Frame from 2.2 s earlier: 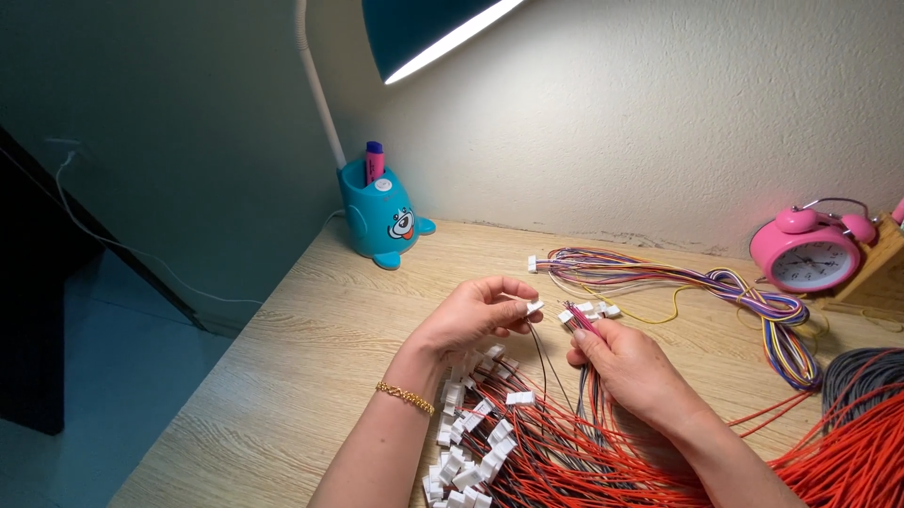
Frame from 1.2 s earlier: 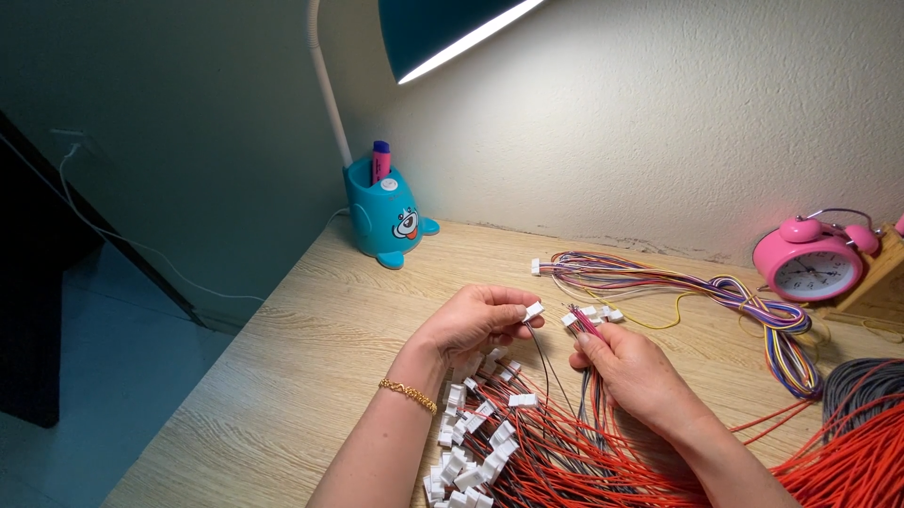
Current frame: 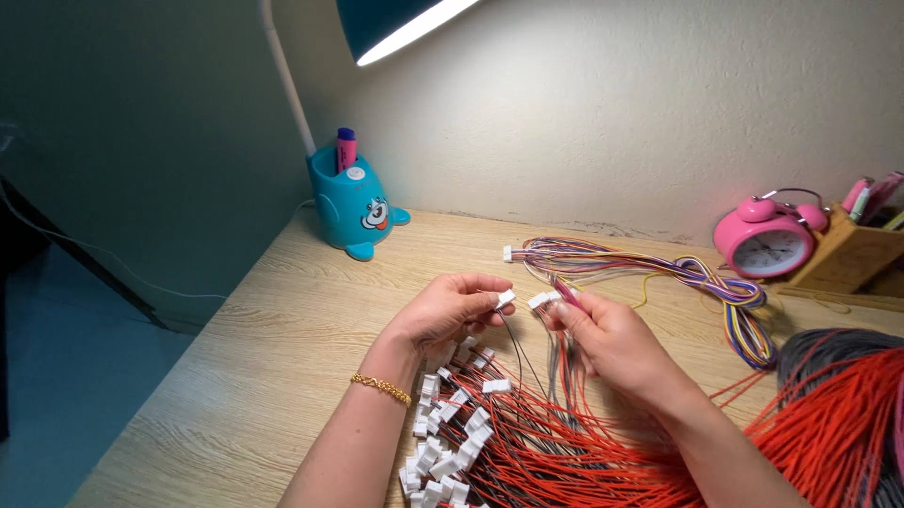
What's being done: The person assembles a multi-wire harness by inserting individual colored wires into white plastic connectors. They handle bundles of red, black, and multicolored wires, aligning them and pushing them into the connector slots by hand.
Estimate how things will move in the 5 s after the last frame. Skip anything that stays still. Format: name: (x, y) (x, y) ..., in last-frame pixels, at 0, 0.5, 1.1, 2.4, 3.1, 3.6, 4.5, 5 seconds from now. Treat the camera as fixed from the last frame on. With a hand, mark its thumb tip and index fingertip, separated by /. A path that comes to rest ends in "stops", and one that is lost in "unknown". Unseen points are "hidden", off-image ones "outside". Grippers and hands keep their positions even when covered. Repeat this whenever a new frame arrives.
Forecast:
bunch of pink wires: (568, 295) (845, 337) outside outside outside outside outside outside
white connector with wires: (504, 298) (492, 315) (466, 322) (483, 325) (477, 319) (478, 323) stops
left hand: (501, 301)/(510, 287) (489, 310)/(507, 307) (469, 322)/(479, 308) (482, 323)/(488, 307) (476, 316)/(481, 301) (476, 320)/(481, 303) (474, 328)/(484, 315) (473, 325)/(482, 313)
right hand: (563, 304)/(549, 319) (830, 381)/(751, 380) outside outside outside outside outside outside

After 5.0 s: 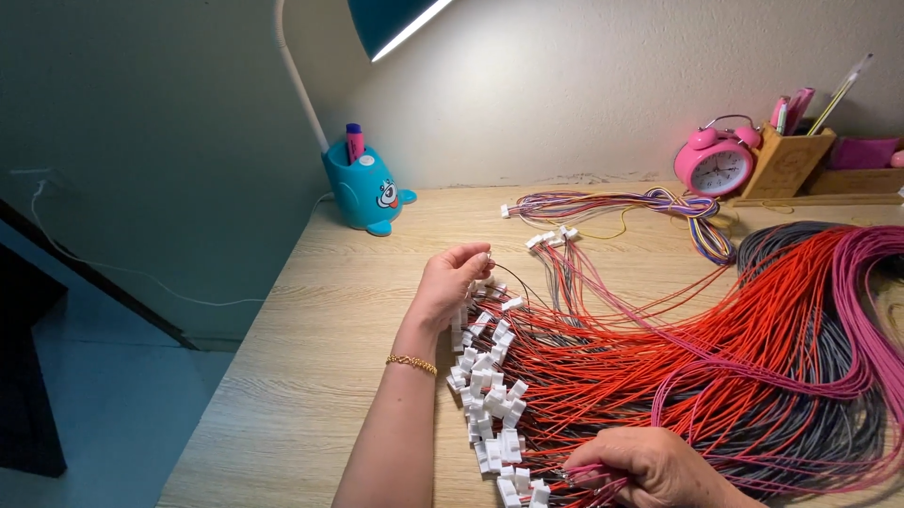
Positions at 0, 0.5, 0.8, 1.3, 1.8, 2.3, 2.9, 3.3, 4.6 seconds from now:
bunch of pink wires: (600, 480) (601, 479) (600, 480) (598, 477) (597, 476) (594, 473) stops

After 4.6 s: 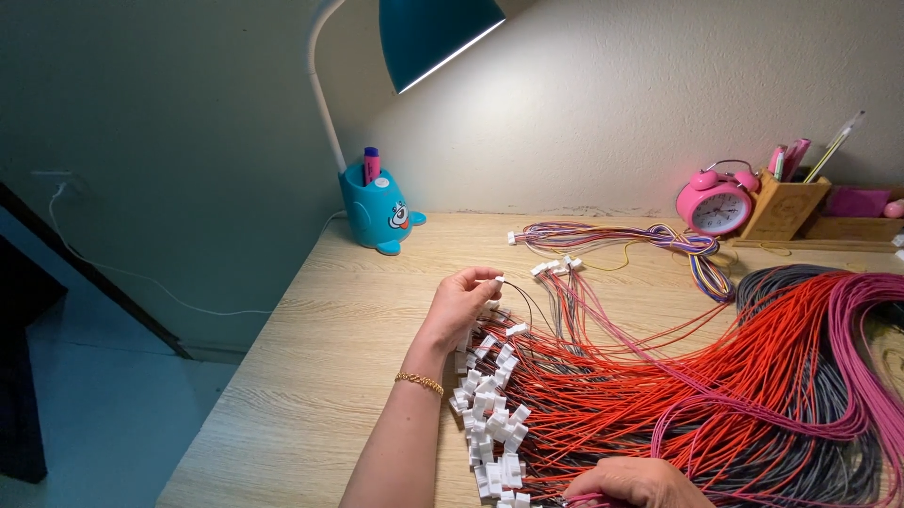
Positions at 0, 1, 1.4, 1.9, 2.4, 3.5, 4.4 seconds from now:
bunch of pink wires: (590, 498) (629, 486) (823, 412) (782, 240) (567, 276) stops
white connector with wires: (499, 281) (496, 281) (493, 281) (498, 276) (501, 274) (499, 300) (513, 276)
right hand: outside/(565, 505) (613, 490)/(596, 479) (752, 411)/(727, 400) (737, 251)/(711, 237) (541, 279)/(541, 281) (553, 281)/(550, 288) (543, 282)/(538, 279)

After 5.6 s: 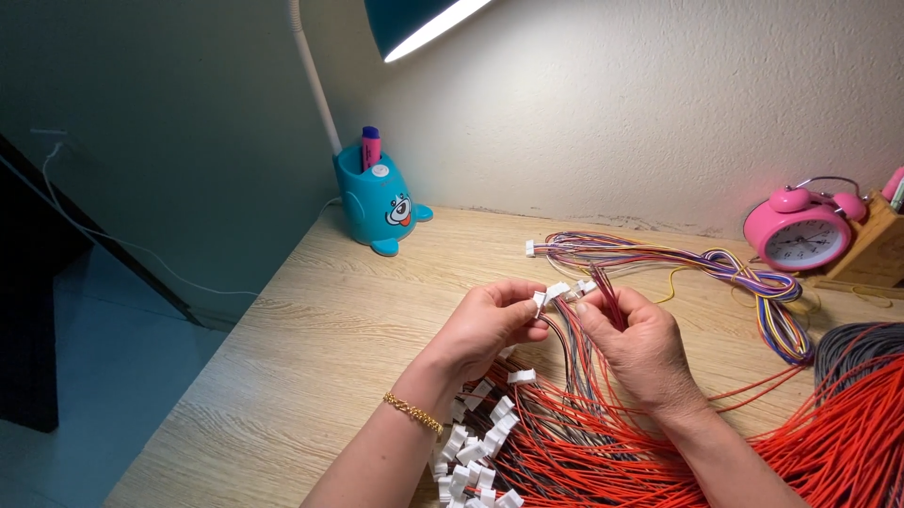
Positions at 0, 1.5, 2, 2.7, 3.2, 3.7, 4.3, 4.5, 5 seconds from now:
bunch of pink wires: (609, 298) (581, 311) (580, 315) (584, 296) (568, 313) (580, 309) stops
white connector with wires: (538, 303) (547, 308) (553, 315) (542, 302) hidden hidden hidden hidden hidden
left hand: (539, 308)/(548, 292) (544, 312)/(556, 293) (553, 315)/(563, 296) (539, 305)/(548, 289) (520, 310)/(532, 294) (519, 361)/(508, 340) (556, 320)/(551, 317) stops
right hand: (578, 309)/(583, 306) (570, 322)/(580, 334) (568, 323)/(575, 329) (571, 307)/(568, 297) (569, 325)/(567, 343) (582, 319)/(577, 341) (575, 319)/(569, 333) (569, 321)/(570, 342) (568, 324)/(566, 330)

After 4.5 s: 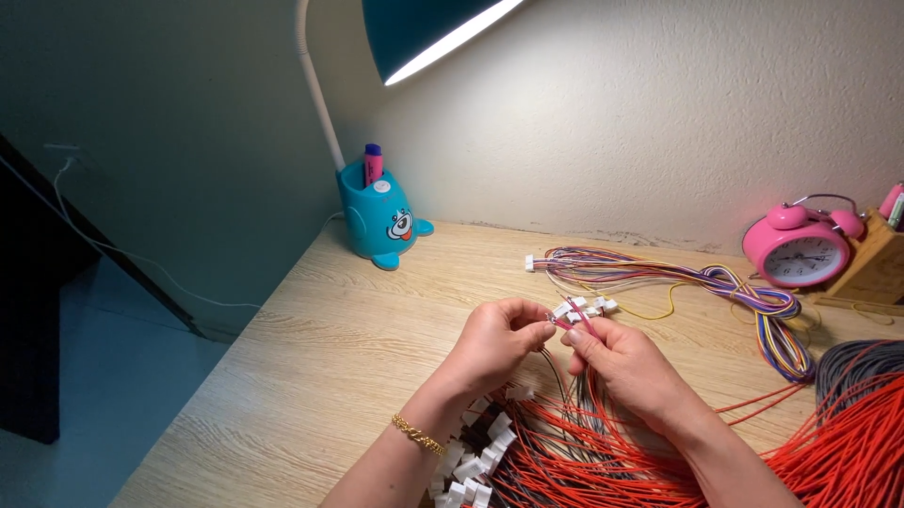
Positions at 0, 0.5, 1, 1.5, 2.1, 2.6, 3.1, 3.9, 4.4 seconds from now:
bunch of pink wires: (579, 323) (584, 327) (585, 322) (586, 319) (591, 324) (589, 325) (590, 326) (583, 330) (603, 301)
left hand: (552, 329)/(554, 323) (552, 329)/(553, 328) (552, 329)/(550, 329) (549, 328)/(551, 327) (537, 339)/(548, 324) (541, 338)/(549, 323) (543, 339)/(549, 321) (551, 338)/(553, 322) (540, 338)/(546, 320)
right hand: (568, 336)/(569, 356) (567, 338)/(565, 344) (568, 333)/(569, 345) (569, 329)/(554, 325) (569, 343)/(574, 354) (570, 342)/(580, 358) (573, 344)/(584, 359) (565, 341)/(578, 362) (589, 303)/(578, 322)

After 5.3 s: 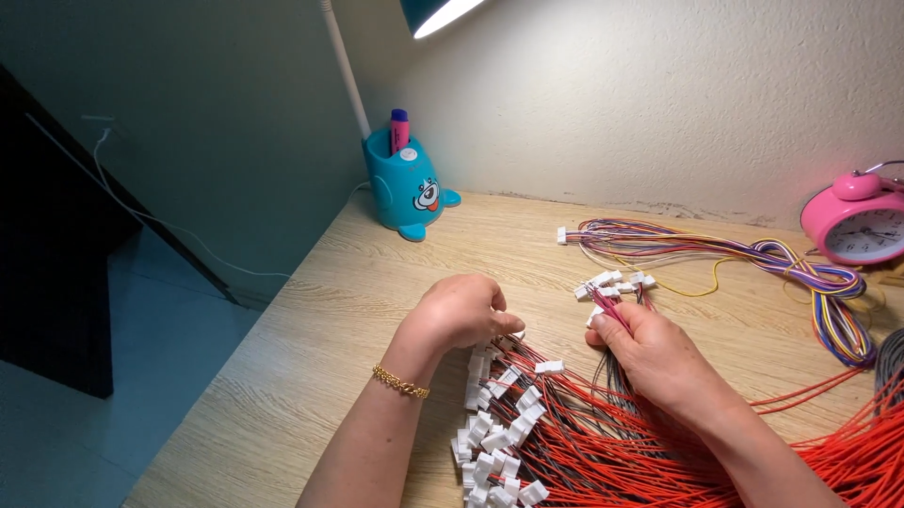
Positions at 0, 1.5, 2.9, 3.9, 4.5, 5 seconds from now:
white connector with wires: (517, 332) (578, 317) (571, 293) (574, 295) (578, 297) (583, 298)
left hand: (521, 329)/(502, 317) (591, 302)/(585, 308) (565, 293)/(578, 278) (572, 301)/(581, 277) (575, 303)/(584, 280) (586, 303)/(593, 283)
right hand: (596, 315)/(590, 334) (597, 311)/(588, 320) (603, 305)/(590, 310) (606, 306)/(603, 323) (606, 308)/(599, 324) (605, 311)/(626, 335)

